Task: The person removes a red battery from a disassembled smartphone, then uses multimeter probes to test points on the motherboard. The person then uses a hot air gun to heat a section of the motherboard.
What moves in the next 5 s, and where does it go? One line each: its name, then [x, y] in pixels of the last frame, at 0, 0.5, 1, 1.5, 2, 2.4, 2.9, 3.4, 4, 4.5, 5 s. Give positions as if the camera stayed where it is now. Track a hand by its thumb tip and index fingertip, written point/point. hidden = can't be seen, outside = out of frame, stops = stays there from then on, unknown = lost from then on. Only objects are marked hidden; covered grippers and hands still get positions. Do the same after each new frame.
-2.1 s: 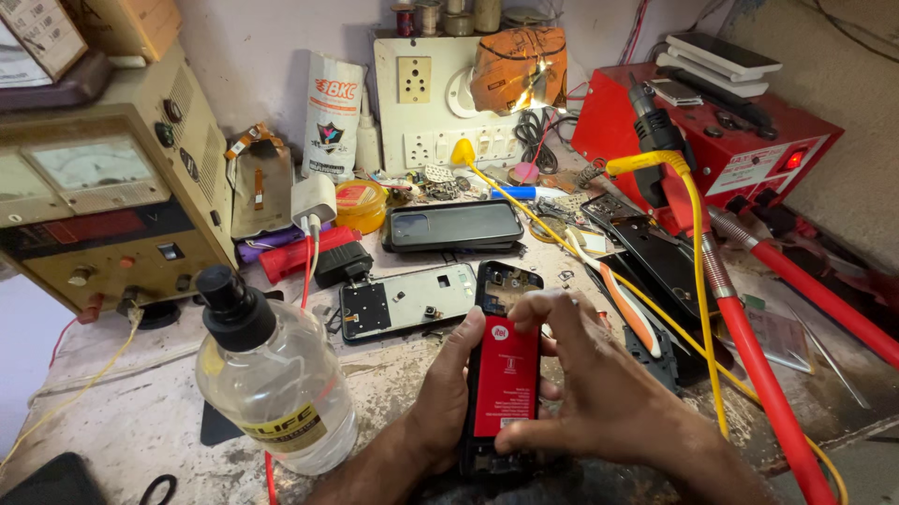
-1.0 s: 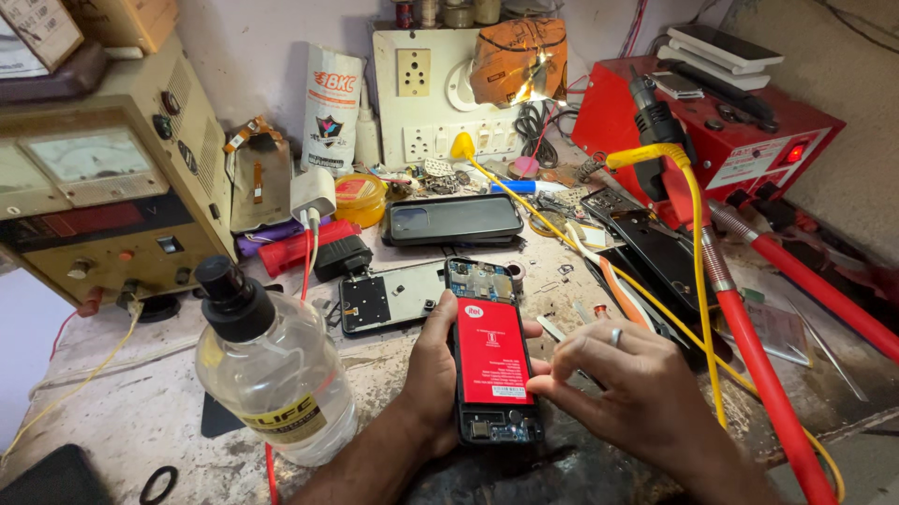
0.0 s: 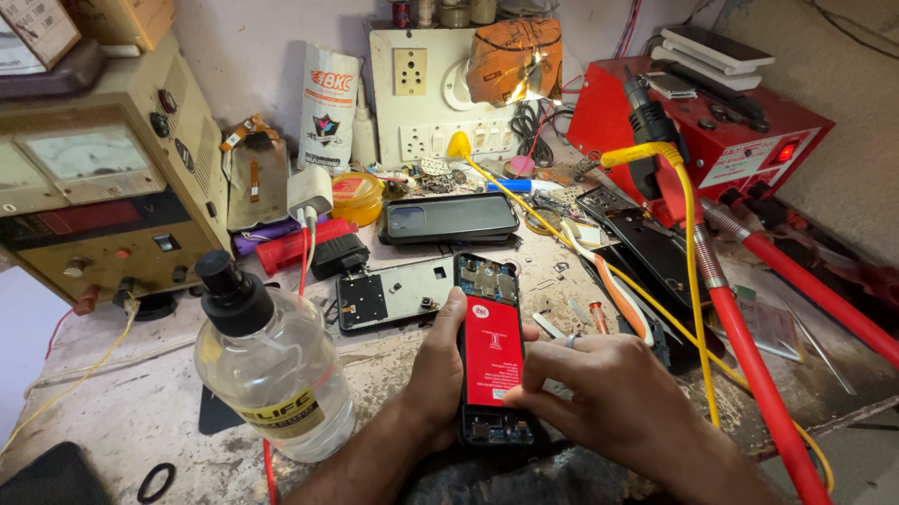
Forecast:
red phone battery: [494, 352] [499, 362] [504, 362] [512, 373] [505, 382] [500, 383] [504, 396] [586, 397] [550, 368] stops
black disassembled smartphone: [493, 352] [499, 358] [502, 359] [509, 366] [501, 375] [497, 371] [499, 380] [491, 380] [492, 385] [492, 392] [503, 392]
blue phone motherboard: [487, 279] [497, 283] [507, 282] [505, 288] [492, 291] [491, 296] [494, 299] [482, 301] [486, 308] [484, 313] [502, 321]
left hand: [454, 292]/[529, 329] [466, 292]/[523, 316] [468, 296]/[542, 325] [469, 295]/[535, 317] [480, 295]/[510, 313] [469, 289]/[513, 311] [457, 284]/[524, 309] [439, 279]/[519, 312] [451, 282]/[512, 312] [416, 282]/[514, 294] [468, 302]/[534, 344]
right hand: [513, 403]/[537, 381] [536, 361]/[537, 346] [548, 332]/[543, 315] [485, 384]/[527, 308] [471, 416]/[515, 311] [497, 406]/[516, 317] [507, 393]/[529, 335] [576, 335]/[564, 331] [513, 341]/[518, 326] [512, 347]/[522, 335] [493, 365]/[500, 284]

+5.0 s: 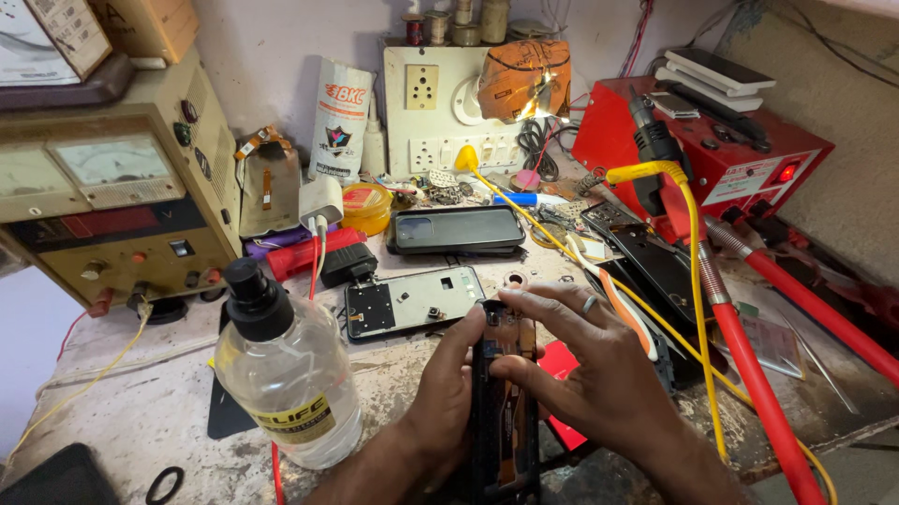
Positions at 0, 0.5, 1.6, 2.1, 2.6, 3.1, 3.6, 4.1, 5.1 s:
blue phone motherboard: [506, 331] [536, 344] [564, 418] [550, 420] [553, 417] [554, 416] [550, 414] [546, 413] [542, 423]
left hand: [472, 312]/[536, 355] [495, 314]/[525, 291] [524, 475]/[541, 296] [433, 304]/[537, 292] [429, 299]/[530, 289] [432, 302]/[531, 286] [425, 305]/[529, 284] [422, 304]/[528, 284] [423, 288]/[544, 288]
right hand: [496, 375]/[504, 295] [528, 375]/[543, 313] [569, 434]/[582, 413] [559, 426]/[563, 424] [562, 415]/[566, 416] [562, 414]/[569, 414] [560, 419]/[566, 418] [551, 420]/[553, 423] [550, 435]/[554, 429]

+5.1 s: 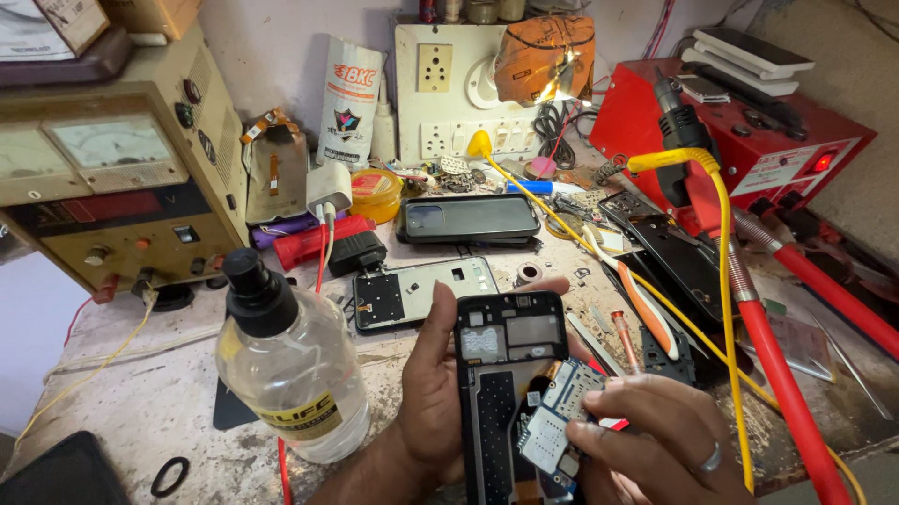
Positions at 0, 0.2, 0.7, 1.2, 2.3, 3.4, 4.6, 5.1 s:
black disassembled smartphone: [514, 404] [517, 407] [518, 408] [516, 415] [498, 444] [532, 381] [490, 433] [490, 433]
blue phone motherboard: [560, 421] [561, 423] [559, 422] [527, 426] [513, 422] stops
left hand: [438, 279]/[568, 281] [443, 280]/[570, 288] [450, 286]/[565, 292] [478, 293]/[556, 320] [510, 328]/[499, 333] [528, 415]/[507, 302] outside outside
right hand: [571, 436]/[577, 431] [576, 445]/[575, 434] [568, 452]/[561, 426] [528, 462]/[509, 366] [572, 416]/[600, 375] outside outside unknown

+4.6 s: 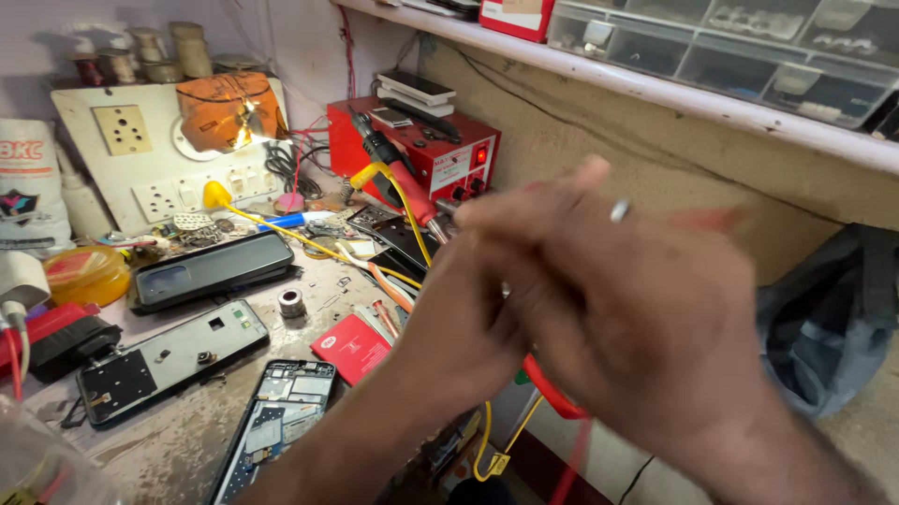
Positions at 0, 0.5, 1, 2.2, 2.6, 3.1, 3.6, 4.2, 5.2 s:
red multimeter probe: hidden hidden hidden [244, 343] [242, 383] [238, 435] [210, 437] [220, 441] [230, 441]
orange multimeter probe: hidden [504, 482] hidden [459, 334] [380, 302] [358, 331] [376, 364] [381, 351] [357, 354]
left hand: [574, 271]/[572, 184] [494, 301]/[453, 195] [463, 402]/[479, 412] [280, 342]/[224, 336] [33, 397]/[199, 361] [214, 409]/[209, 392] [175, 395]/[179, 402] [181, 396]/[187, 408] [203, 404]/[191, 401]
right hand: [494, 254]/[479, 199] [718, 78]/[691, 63] [614, 72]/[582, 84] [417, 345]/[418, 335] [345, 300]/[321, 309] [306, 342]/[292, 325] [304, 381]/[292, 375] [335, 375]/[314, 335] [301, 380]/[289, 375]

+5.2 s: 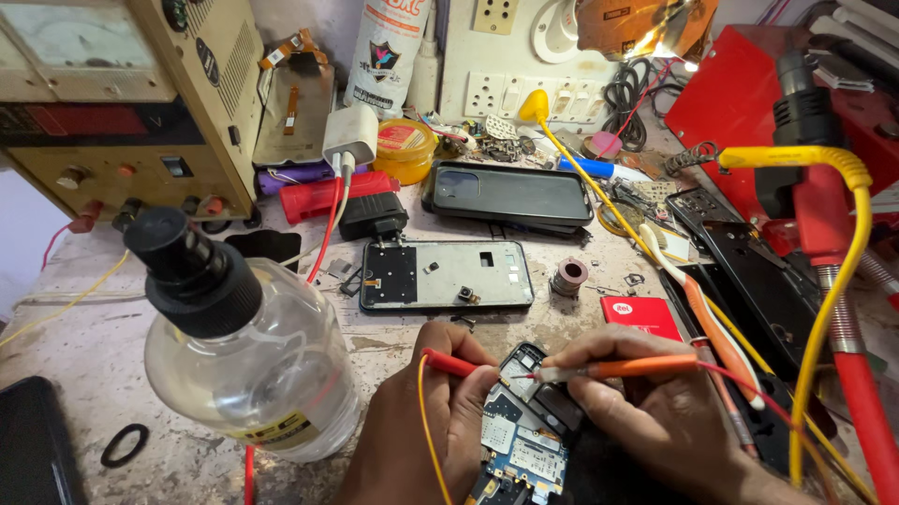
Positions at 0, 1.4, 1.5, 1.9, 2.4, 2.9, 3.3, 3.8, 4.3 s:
orange multimeter probe: [621, 369] [611, 362] [613, 363] [611, 362] [610, 350] stops
right hand: [582, 390]/[569, 373] [582, 389]/[568, 370] [583, 388]/[569, 368] [578, 387]/[565, 371] [574, 366]/[577, 360] [573, 362]/[574, 359] [573, 359]/[574, 363] stops

